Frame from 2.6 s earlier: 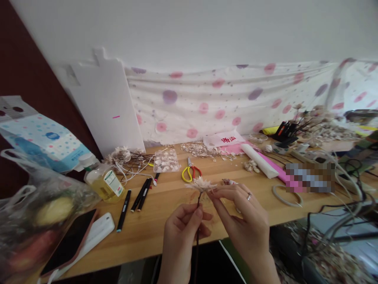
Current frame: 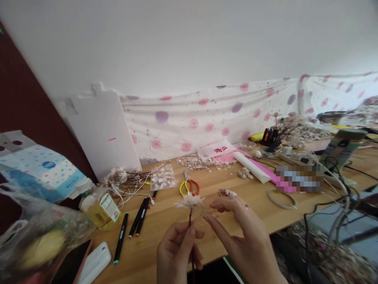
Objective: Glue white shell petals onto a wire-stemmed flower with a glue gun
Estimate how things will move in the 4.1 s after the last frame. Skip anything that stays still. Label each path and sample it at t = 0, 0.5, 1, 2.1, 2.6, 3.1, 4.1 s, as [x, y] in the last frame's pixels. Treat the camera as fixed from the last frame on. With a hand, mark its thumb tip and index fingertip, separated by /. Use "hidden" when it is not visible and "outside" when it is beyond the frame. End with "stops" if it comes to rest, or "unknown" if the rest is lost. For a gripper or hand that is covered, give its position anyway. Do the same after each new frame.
white shell flower on a wire stem: [191, 204] [179, 199] [176, 202] hidden hidden [188, 204] [192, 207]
left hand: [197, 223]/[195, 227] [186, 219]/[184, 221] [188, 227]/[184, 226] unknown

